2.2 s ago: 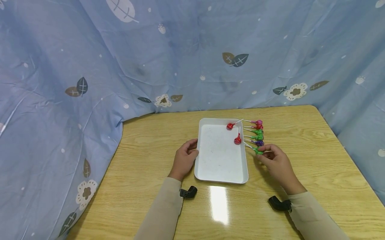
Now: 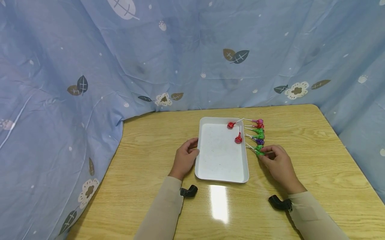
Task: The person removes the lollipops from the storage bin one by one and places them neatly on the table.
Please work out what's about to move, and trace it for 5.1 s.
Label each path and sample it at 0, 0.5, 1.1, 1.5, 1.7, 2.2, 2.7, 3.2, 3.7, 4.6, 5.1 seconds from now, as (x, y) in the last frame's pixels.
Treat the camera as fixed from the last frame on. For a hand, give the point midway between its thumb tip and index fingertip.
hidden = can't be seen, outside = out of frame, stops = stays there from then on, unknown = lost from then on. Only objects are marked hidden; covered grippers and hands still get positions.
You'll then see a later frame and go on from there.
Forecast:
red lollipop: (238, 139) (238, 139) (238, 139) (238, 139) (238, 139) (238, 139) (238, 139) (238, 139) (236, 139) (223, 143) (225, 146)
right hand: (262, 154) (263, 153) (263, 147) (257, 144) (254, 142) (246, 142) (241, 142) (235, 142) (229, 141) (222, 145) (223, 146)

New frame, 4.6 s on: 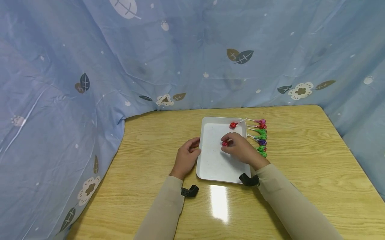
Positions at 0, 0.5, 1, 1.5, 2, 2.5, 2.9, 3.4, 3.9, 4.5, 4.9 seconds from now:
red lollipop: (225, 143) (226, 146) (225, 148) (221, 151) (221, 156) (224, 155) (226, 152) (235, 143) (247, 138) (255, 142) (258, 145)
right hand: (223, 145) (225, 146) (224, 149) (222, 153) (224, 156) (227, 157) (228, 154) (236, 145) (248, 140) (256, 143) (258, 145)

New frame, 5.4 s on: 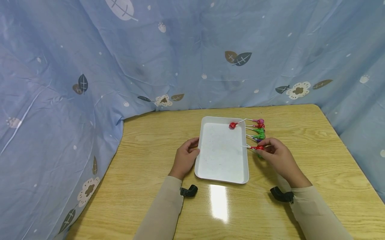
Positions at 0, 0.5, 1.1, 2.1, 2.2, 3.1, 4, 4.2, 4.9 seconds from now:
red lollipop: (259, 148) (260, 153) (262, 156) (263, 160) (263, 160) (262, 161) stops
right hand: (259, 148) (261, 154) (262, 157) (265, 161) (265, 161) (265, 161) (269, 144) (265, 139) (242, 131)

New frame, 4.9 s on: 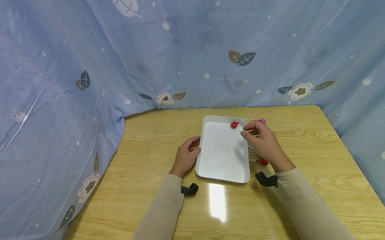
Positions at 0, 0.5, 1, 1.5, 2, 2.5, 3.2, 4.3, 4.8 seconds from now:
red lollipop: (235, 125) (235, 125) (235, 125) (233, 125) (231, 124) (226, 123) (220, 124) (221, 127) (222, 126)
right hand: (244, 131) (238, 128) (234, 129) (231, 132) (227, 130) (225, 128) stops

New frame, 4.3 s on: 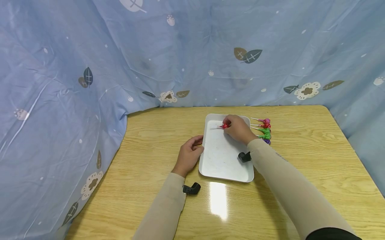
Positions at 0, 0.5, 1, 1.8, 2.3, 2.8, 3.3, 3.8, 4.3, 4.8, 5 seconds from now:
red lollipop: (224, 126) (226, 125) (228, 124) (233, 125) (236, 126) (238, 128) (243, 132) (249, 137) (255, 142) (265, 145) (269, 149)
right hand: (226, 127) (226, 127) (228, 126) (234, 127) (237, 128) (240, 130) (243, 133) (250, 139) (257, 143) (266, 146) (269, 150)

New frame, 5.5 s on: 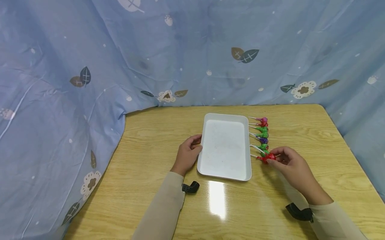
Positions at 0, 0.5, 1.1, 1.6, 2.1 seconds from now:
red lollipop: (270, 157) (270, 162) (265, 168) stops
right hand: (271, 157) (272, 164) (266, 170) stops

